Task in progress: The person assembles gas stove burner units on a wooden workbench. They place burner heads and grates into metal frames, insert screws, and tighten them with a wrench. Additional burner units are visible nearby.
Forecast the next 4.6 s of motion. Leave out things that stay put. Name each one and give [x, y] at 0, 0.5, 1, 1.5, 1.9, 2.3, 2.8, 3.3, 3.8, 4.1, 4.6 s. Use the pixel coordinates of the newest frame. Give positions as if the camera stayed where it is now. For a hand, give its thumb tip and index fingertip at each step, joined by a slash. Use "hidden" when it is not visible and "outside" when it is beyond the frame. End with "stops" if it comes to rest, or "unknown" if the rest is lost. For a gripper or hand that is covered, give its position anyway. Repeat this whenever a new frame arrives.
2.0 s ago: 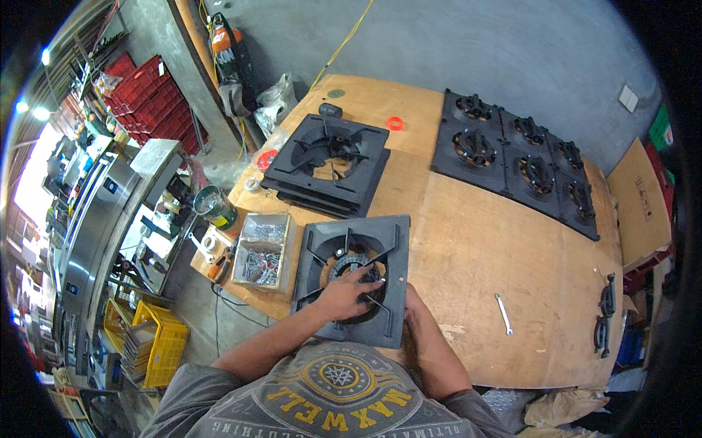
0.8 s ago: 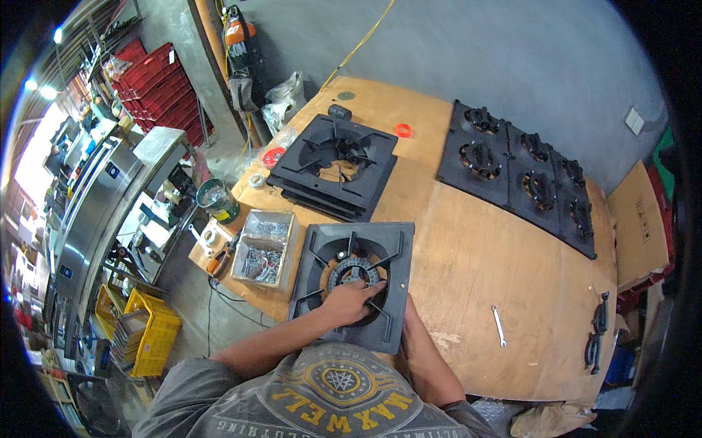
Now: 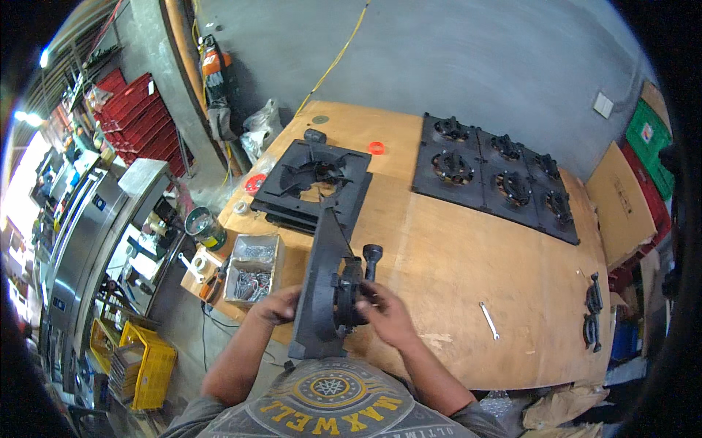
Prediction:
black square stove frame with burner: [332, 287] [337, 286] [334, 287] [336, 280] [327, 268] [325, 265] [327, 261] [326, 263] stops
small silver wrench: [489, 321] [488, 321] [483, 316] [398, 277] [361, 268] [294, 276] [355, 240] [327, 238] [343, 239] [308, 247] [301, 263]
left hand: [297, 305]/[326, 290] [331, 299]/[332, 265] [315, 293]/[333, 264] [319, 291]/[353, 246] [317, 264]/[352, 231] [334, 250]/[353, 233] [335, 244]/[353, 230] stops
right hand: [362, 304]/[367, 282] [474, 318]/[481, 313] [483, 320]/[490, 317] [404, 276]/[399, 277] [363, 267]/[365, 269] [320, 287]/[318, 277] [382, 235]/[379, 242] [349, 243]/[354, 245] [366, 238]/[369, 244] [332, 255]/[339, 255] [326, 278]/[323, 267]

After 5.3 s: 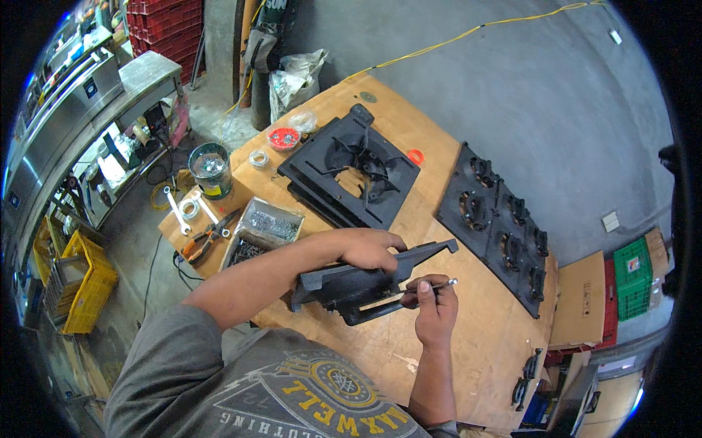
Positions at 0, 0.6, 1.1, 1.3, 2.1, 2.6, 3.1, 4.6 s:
small silver wrench: [422, 288] [423, 275] [421, 300] [413, 297] [407, 290] [408, 293] [403, 283] [399, 289]
left hand: [393, 274]/[401, 251] [389, 276]/[401, 270] [391, 267]/[400, 262] [390, 269]/[401, 264] [390, 274]/[403, 266] [389, 268]/[401, 264] [388, 268]/[401, 263] [384, 266]/[400, 254]
right hand: [421, 282]/[418, 282] [425, 267]/[419, 268] [419, 298]/[421, 291] [411, 304]/[411, 296] [403, 295]/[415, 290] [400, 297]/[412, 294] [405, 289]/[415, 286] [405, 289]/[414, 288]

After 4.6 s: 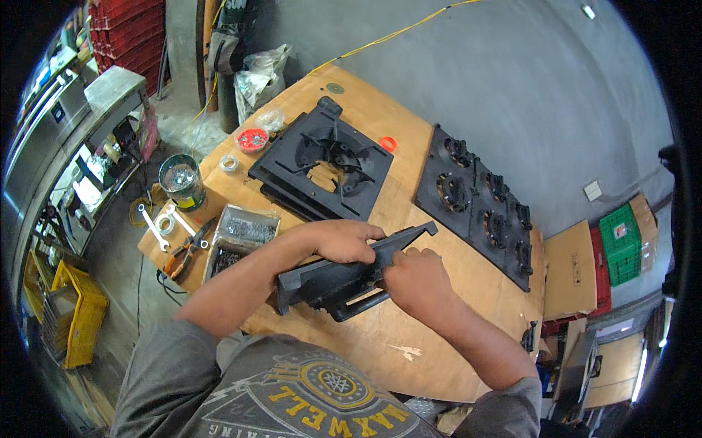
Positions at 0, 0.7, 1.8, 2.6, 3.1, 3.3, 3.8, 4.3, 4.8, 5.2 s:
black square stove frame with burner: [344, 276] [347, 281] [367, 278] [377, 285] [374, 272] [369, 272] [371, 271] [374, 269] [373, 276] [375, 278]
small silver wrench: [384, 283] [390, 283] [422, 257] [459, 293] [408, 287] [404, 283] [394, 295] [393, 290] [405, 289] [400, 296]
left hand: [366, 261]/[382, 247] [367, 270]/[384, 259] [296, 284]/[308, 268] [399, 275]/[402, 244] [403, 264]/[386, 260] [401, 259]/[386, 255] [398, 262]/[383, 257] [400, 258]/[388, 252] [404, 265]/[393, 260] [407, 269]/[397, 261]
right hand: [390, 282]/[400, 280] [383, 292]/[402, 286] [404, 264]/[420, 261] [459, 297]/[456, 288] [419, 296]/[417, 294] [417, 292]/[415, 289] [397, 298]/[404, 301] [394, 291]/[396, 296] [406, 291]/[419, 292] [401, 300]/[411, 303]

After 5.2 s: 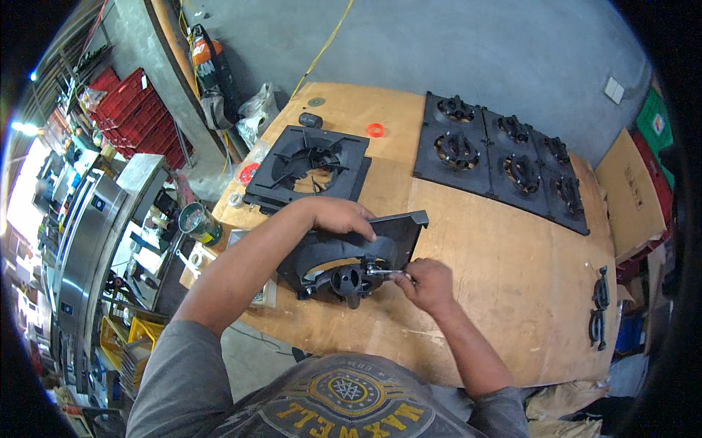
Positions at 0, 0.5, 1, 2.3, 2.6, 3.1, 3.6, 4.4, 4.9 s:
small silver wrench: [391, 273] [388, 274] [390, 260] [383, 270] [384, 268] [386, 264] [382, 295] [375, 295] [374, 295]
left hand: [373, 241]/[375, 237] [375, 243]/[373, 242] [374, 241]/[374, 236] [373, 246]/[375, 242] [373, 249]/[375, 244] [368, 240]/[372, 237] [365, 229]/[369, 223] stops
right hand: [391, 277]/[407, 278] [386, 277]/[401, 283] [392, 264]/[408, 257] [396, 275]/[403, 274] [391, 274]/[402, 274] [384, 270]/[399, 267] [391, 299]/[393, 300] [374, 297]/[375, 294] [372, 298]/[374, 301]

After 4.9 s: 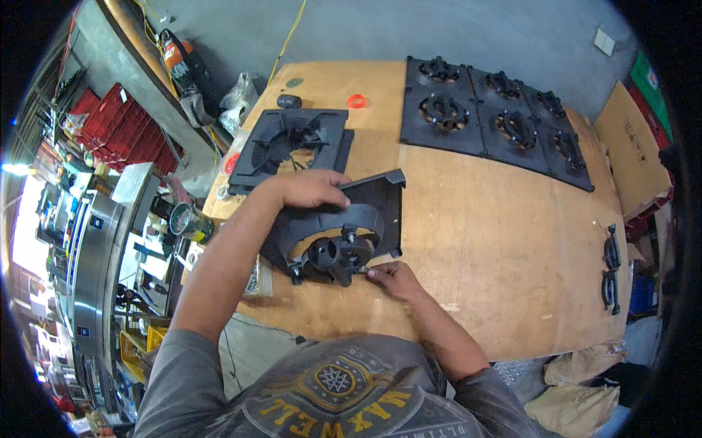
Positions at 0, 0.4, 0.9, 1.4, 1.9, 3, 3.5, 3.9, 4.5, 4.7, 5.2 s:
black square stove frame with burner: [332, 230] [330, 232] [331, 235] [331, 233] [331, 234] [332, 239] [334, 243] [334, 252] [337, 234] stops
left hand: [346, 205]/[351, 200] [346, 208]/[352, 201] [345, 210]/[352, 204] [347, 210]/[352, 203] [347, 206]/[353, 201] [350, 212]/[352, 201] [363, 208]/[356, 215] [340, 242]/[351, 241] [346, 219]/[353, 210] [348, 218]/[356, 207] [349, 212]/[358, 200]
right hand: [369, 274]/[372, 276] [371, 270]/[381, 269] [370, 271]/[379, 268] [373, 269]/[386, 266] [374, 276]/[380, 272] [373, 275]/[377, 275] [376, 273]/[381, 270] [367, 278]/[372, 275] [368, 273]/[376, 269] [368, 274]/[373, 271] [377, 271]/[377, 267]

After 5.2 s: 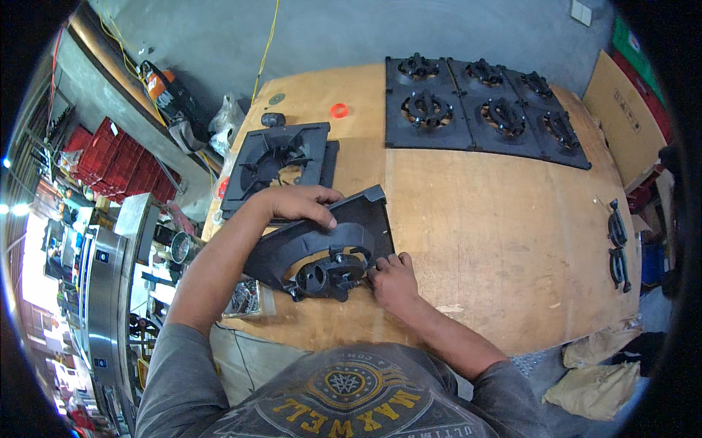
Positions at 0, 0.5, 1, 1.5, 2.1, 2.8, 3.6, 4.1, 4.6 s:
small silver wrench: [367, 274] [370, 280] [363, 278] [362, 274] [361, 286] [366, 284] [371, 282] [373, 279] [379, 279]
left hand: [335, 230]/[346, 215] [338, 236]/[351, 215] [328, 226]/[339, 196] [325, 225]/[339, 202] [323, 230]/[341, 208] [342, 234]/[356, 210] stops
right hand: [375, 282]/[375, 277] [375, 284]/[380, 282] [374, 284]/[379, 283] [378, 282]/[381, 280] [358, 291]/[367, 290] [379, 284]/[383, 282] [370, 284]/[380, 282] [386, 282]/[390, 282] [372, 285]/[379, 279]

